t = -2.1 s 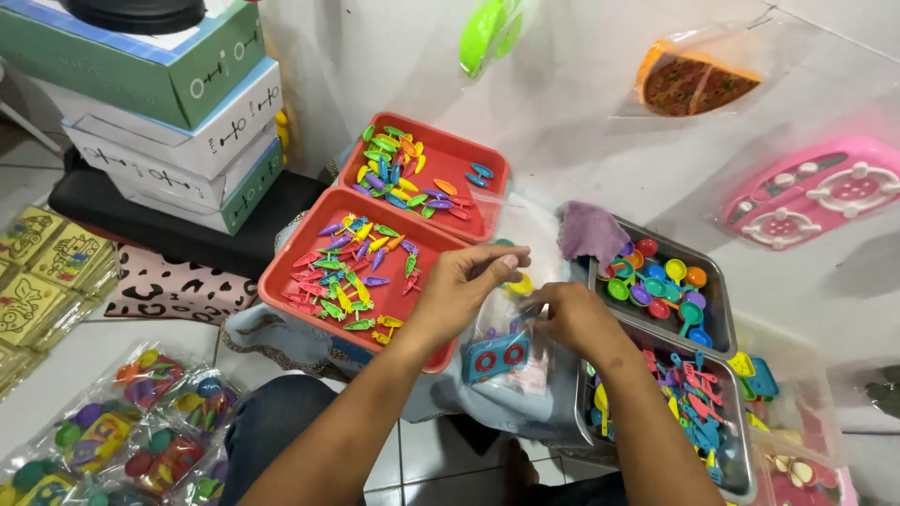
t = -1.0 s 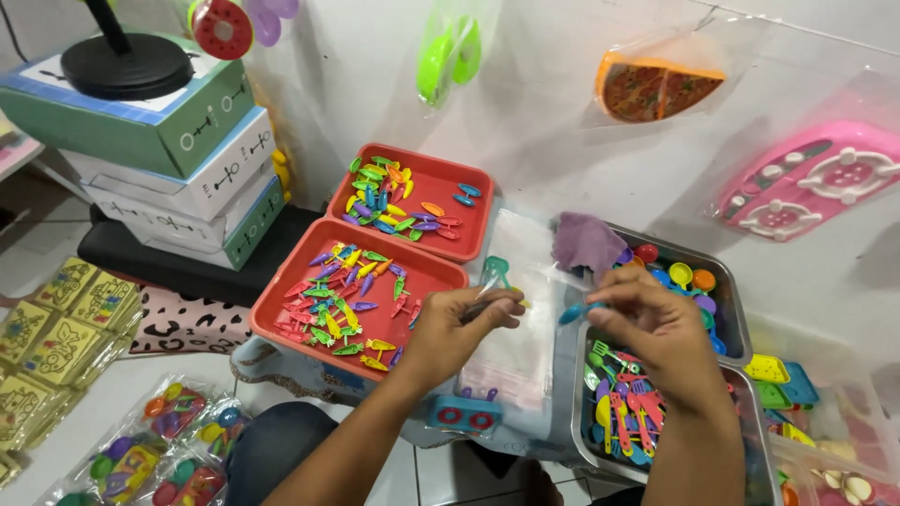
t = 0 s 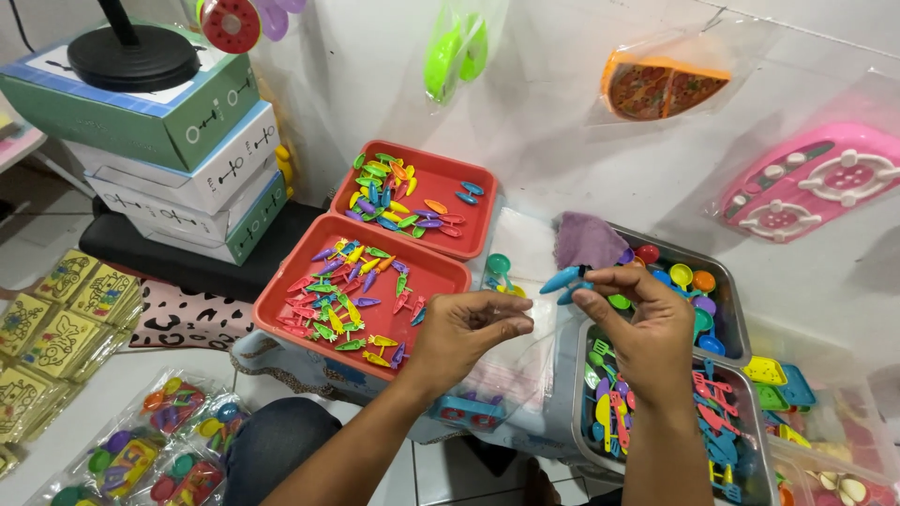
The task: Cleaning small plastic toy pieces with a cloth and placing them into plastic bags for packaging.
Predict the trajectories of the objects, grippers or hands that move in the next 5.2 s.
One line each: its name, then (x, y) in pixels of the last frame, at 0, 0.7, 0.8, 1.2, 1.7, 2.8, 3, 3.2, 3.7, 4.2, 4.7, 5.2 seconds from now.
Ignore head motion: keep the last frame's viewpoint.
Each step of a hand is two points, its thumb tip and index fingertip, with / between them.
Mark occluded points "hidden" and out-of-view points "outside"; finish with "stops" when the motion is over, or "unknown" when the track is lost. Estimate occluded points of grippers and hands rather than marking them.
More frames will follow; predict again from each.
clear plastic zip bag: (492, 368) (501, 373) (501, 373) (507, 360) (504, 365) (543, 308) (545, 299) (544, 286) (551, 275) (560, 276) (557, 278) (577, 292)
blue toy stove with red burners: (468, 413) (469, 420) (470, 422) (474, 416) (474, 413) (495, 388) (501, 384) (506, 390) (512, 379) (514, 380) (513, 380) (524, 369)
joined pair of small blue toy pieces: (567, 284) (540, 312) (541, 312) (528, 303) (535, 307) (544, 320) (531, 329) (527, 323) (535, 311) (535, 309) (517, 323) (534, 322)
left hand: (528, 328)/(529, 304) (532, 331)/(536, 310) (532, 331)/(537, 312) (521, 312)/(527, 297) (524, 323)/(527, 293) (519, 365)/(527, 357) (520, 358)/(525, 348) (525, 353)/(534, 341) (528, 360)/(539, 349) (533, 360)/(543, 348) (530, 356)/(536, 345) (525, 402)/(543, 359)
right hand: (575, 295)/(586, 279) (553, 312)/(557, 302) (553, 313)/(555, 300) (540, 345)/(560, 267) (546, 325)/(550, 307) (563, 317)/(560, 300) (555, 324)/(549, 296) (546, 329)/(545, 310) (557, 315)/(551, 296) (565, 309)/(567, 294) (560, 310)/(562, 297) (554, 322)/(550, 305)

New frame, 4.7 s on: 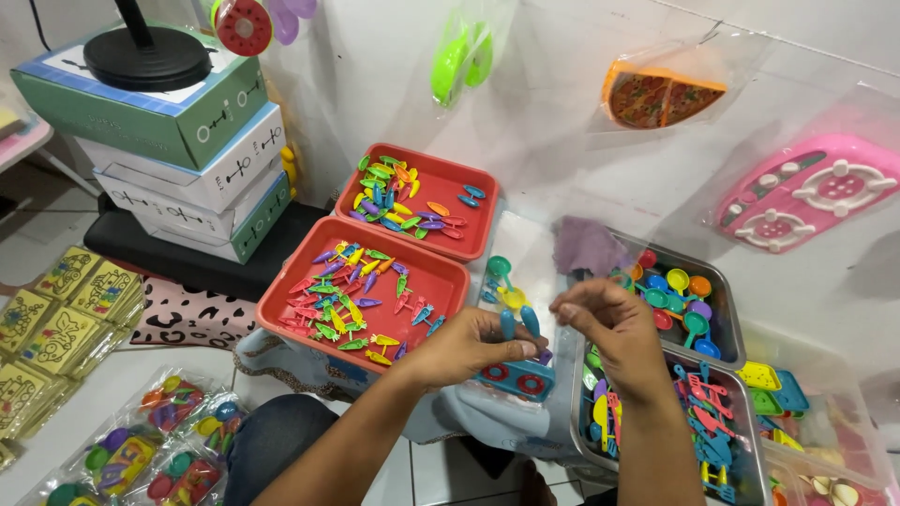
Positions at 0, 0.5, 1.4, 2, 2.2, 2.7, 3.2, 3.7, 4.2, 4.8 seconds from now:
clear plastic zip bag: (560, 278) (580, 292) (589, 277) (584, 250) (581, 255) (584, 251) (581, 250) (580, 252) (581, 268) (592, 288)
blue toy stove with red burners: (515, 378) (526, 367) (527, 360) (524, 345) (525, 347) (531, 347) (536, 349) stops
joined pair of small blue toy pieces: (519, 322) (536, 321) (545, 330) (534, 311) (531, 315) (531, 321) (533, 312) (529, 308) (527, 313) (530, 326)
left hand: (532, 354)/(538, 344) (527, 400)/(544, 358) (522, 375)/(538, 352) (517, 360)/(525, 334) (519, 360)/(527, 334) (521, 362)/(527, 337) (527, 362)/(537, 334) (527, 345)/(535, 331) (521, 351)/(532, 330) (529, 361)/(537, 338)
right hand: (562, 309)/(564, 296) (556, 322)/(552, 305) (559, 314)/(559, 300) (551, 328)/(547, 313) (548, 320)/(544, 308) (552, 316)/(547, 302) (563, 300)/(560, 292) (556, 310)/(555, 297) (542, 328)/(547, 312) (544, 327)/(552, 321)

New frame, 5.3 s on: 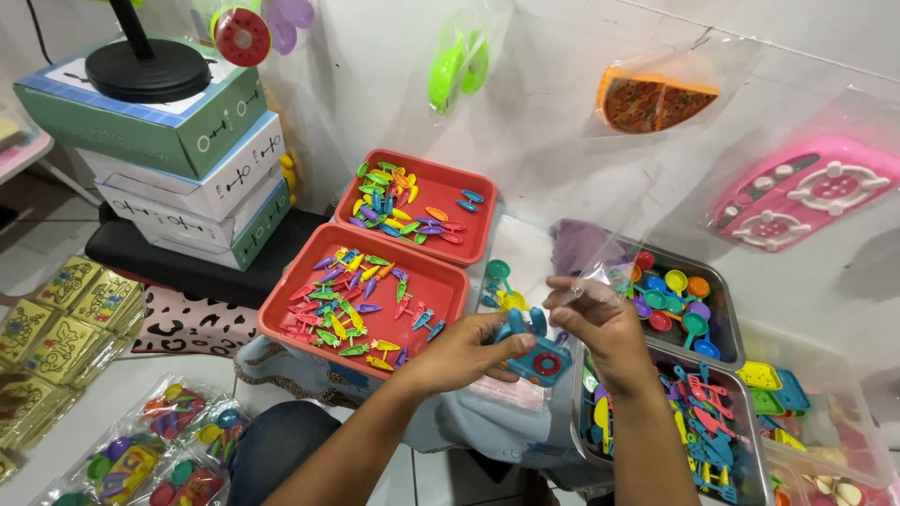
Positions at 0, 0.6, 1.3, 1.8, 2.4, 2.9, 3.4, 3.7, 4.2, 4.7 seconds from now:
clear plastic zip bag: (588, 278) (598, 264) (590, 252) (585, 255) (583, 247) (503, 315) (501, 330) (504, 327) (512, 336) (520, 341)
blue toy stove with red burners: (533, 357) (536, 347) (532, 336) (533, 338) (532, 323) (492, 365) (489, 360) (487, 367) (496, 369) (507, 405)
joined pair of small blue toy pieces: (527, 322) (539, 319) (528, 321) (530, 336) (520, 326) hidden hidden hidden (575, 334) (650, 343)
left hand: (529, 345)/(534, 339) (527, 363)/(533, 339) (531, 364)/(531, 335) (531, 368)/(533, 333) (534, 355)/(524, 300) (506, 297)/(516, 287) (511, 304)/(518, 288) (509, 297)/(517, 288) (516, 310)/(532, 296) (525, 335)/(540, 319)
right hand: (551, 311)/(550, 286) (562, 320)/(563, 301) (545, 326)/(552, 296) (546, 319)/(549, 304) (546, 325)/(544, 305) (535, 359)/(520, 332) (498, 299)/(496, 295) (489, 297)/(476, 296) (589, 323)/(576, 329) (665, 338)/(639, 342)

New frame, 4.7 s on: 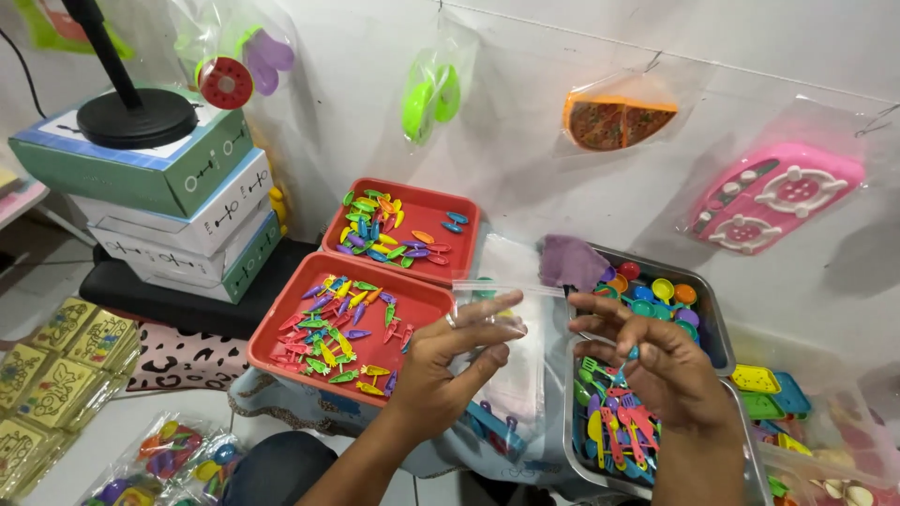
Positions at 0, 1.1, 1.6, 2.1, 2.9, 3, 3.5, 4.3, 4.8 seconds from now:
clear plastic zip bag: (502, 363) (492, 378) (498, 390) (498, 390) (504, 385) (504, 385) (504, 384) (501, 376) (499, 376)
blue toy stove with red burners: (492, 427) (477, 441) (481, 442) (481, 439) (477, 433) stops
joined pair of small blue toy pieces: (630, 357) (596, 319) (567, 328) (558, 356) (553, 350) (555, 346) (540, 355) (540, 329) (517, 385)
left hand: (506, 356)/(521, 339) (505, 341)/(509, 333) (522, 366)/(526, 355) (522, 367)/(528, 354) (514, 359)/(523, 340) (515, 360)/(524, 345) (511, 353)/(519, 337) (509, 351)/(522, 330) (512, 338)/(522, 318)
right hand: (644, 351)/(620, 356) (621, 320)/(613, 310) (583, 335)/(588, 318) (575, 356)/(573, 344) (577, 361)/(575, 339) (579, 355)/(575, 335) (560, 364)/(552, 340) (552, 350)/(550, 285) (549, 334)/(550, 317)

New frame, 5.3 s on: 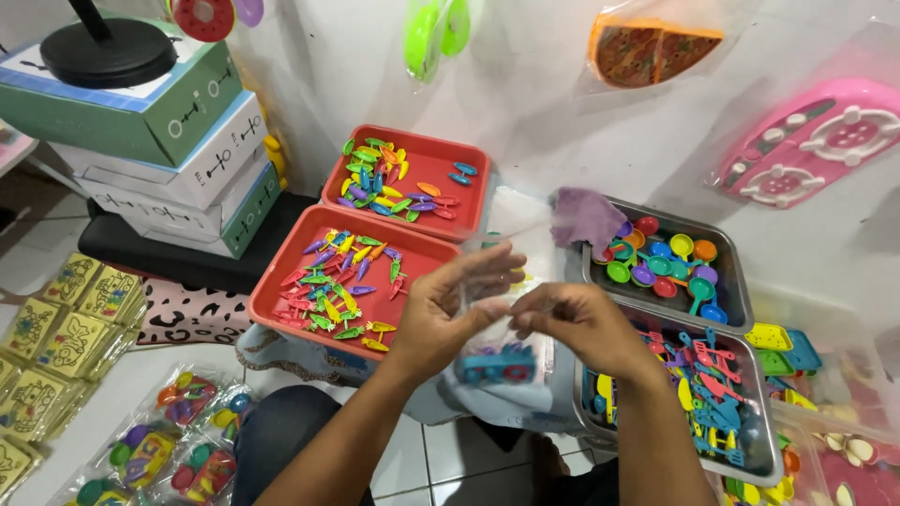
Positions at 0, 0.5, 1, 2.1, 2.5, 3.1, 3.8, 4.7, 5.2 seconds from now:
clear plastic zip bag: (506, 312) (551, 275) (580, 216) (595, 217) (594, 224) (592, 248) (574, 213) (580, 245) (587, 300)
blue toy stove with red burners: (496, 367) (506, 312) (504, 305) (508, 317) (509, 319) (510, 321) (513, 318) (516, 316) (524, 335)
joined pair of small blue toy pieces: (530, 317) (538, 292) (534, 284) (539, 290) (543, 291) (533, 314) (528, 313) hidden hidden
left hand: (517, 307)/(510, 244) (515, 329)/(509, 296) (521, 320)/(509, 292) (521, 335)/(512, 296) (521, 338)/(516, 298) (523, 342)/(521, 303) (526, 327)/(523, 292) (529, 331)/(517, 302) (534, 357)/(520, 344)
right hand: (520, 323)/(509, 316) (558, 316)/(559, 266) (546, 306)/(546, 298) (565, 282)/(561, 280) (574, 288)/(560, 265) (550, 302)/(552, 298) (543, 303)/(539, 264) (552, 295)/(544, 290) (604, 275)/(600, 262)

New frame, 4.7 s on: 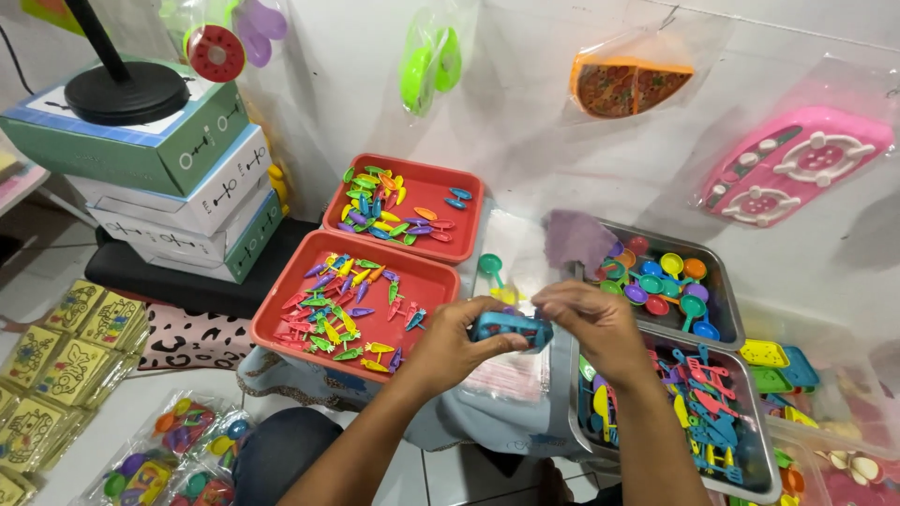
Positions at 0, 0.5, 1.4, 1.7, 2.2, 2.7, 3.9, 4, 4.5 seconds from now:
clear plastic zip bag: (570, 260) (579, 313) (503, 308) (510, 316) (497, 342) (503, 332) (530, 345) (532, 346) (523, 359)
blue toy stove with red burners: (510, 330) (519, 349) (494, 357) (498, 356) (498, 360) (490, 377) (507, 394) (508, 390) (513, 386)
small yellow toy pot: (505, 294) (505, 294) (505, 294) (517, 291) (534, 286) (550, 282) (583, 304) (580, 306) (554, 314)
left hand: (523, 345)/(511, 316) (529, 370)/(515, 357) (502, 301)/(508, 292) (509, 308)/(514, 297) (518, 308)/(522, 297) (525, 289)/(534, 278) (554, 320)/(553, 307) (552, 322)/(552, 308) (561, 343)/(557, 313)
right hand: (545, 309)/(538, 304) (594, 288)/(590, 275) (586, 294)/(534, 298) (525, 293)/(521, 280) (518, 308)/(518, 279) (555, 276)/(556, 274) (610, 316)/(618, 285) (607, 317)/(613, 290) (584, 336)/(589, 304)

